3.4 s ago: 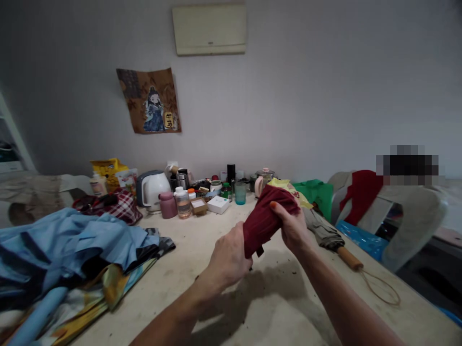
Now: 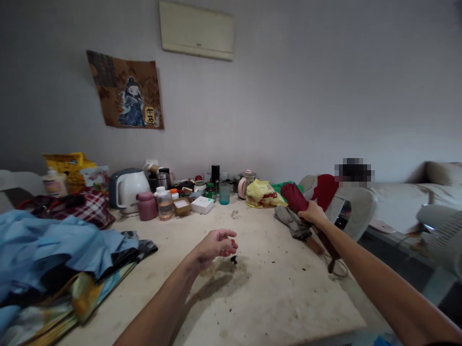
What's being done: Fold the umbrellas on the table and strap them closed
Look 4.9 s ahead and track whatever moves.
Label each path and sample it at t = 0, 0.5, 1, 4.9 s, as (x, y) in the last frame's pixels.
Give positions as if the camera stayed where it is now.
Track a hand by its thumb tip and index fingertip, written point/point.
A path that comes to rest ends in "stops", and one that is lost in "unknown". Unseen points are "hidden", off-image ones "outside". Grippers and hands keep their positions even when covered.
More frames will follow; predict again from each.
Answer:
maroon folding umbrella: (306, 212) (297, 224) (282, 223) (293, 232)
light blue umbrella with black lining: (54, 252) (54, 252) (54, 252) (229, 190)
left hand: (235, 247)/(235, 237) (237, 249)/(237, 239) (237, 249)/(238, 239) (200, 197)/(178, 181)
right hand: (299, 213)/(304, 208) (288, 223)/(293, 217) (276, 230)/(278, 227) (230, 214)/(232, 217)

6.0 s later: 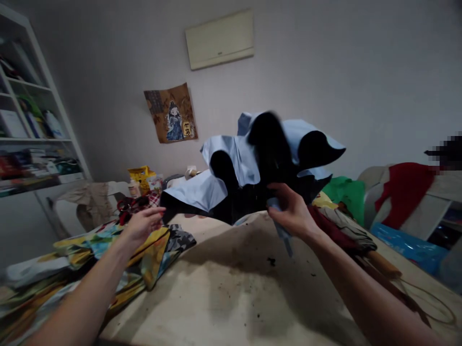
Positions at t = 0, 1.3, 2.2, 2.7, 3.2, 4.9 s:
light blue umbrella with black lining: (253, 173) (236, 190) (220, 194) (217, 199) (214, 204) (255, 192)
right hand: (270, 209)/(266, 188) (254, 219)/(252, 199) (257, 199)/(258, 209) unknown

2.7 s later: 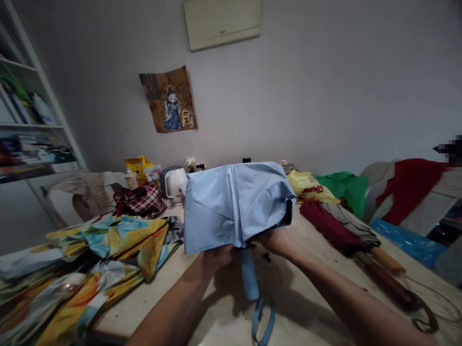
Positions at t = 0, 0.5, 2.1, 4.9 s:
light blue umbrella with black lining: (219, 192) (215, 197) (259, 185) (232, 200)

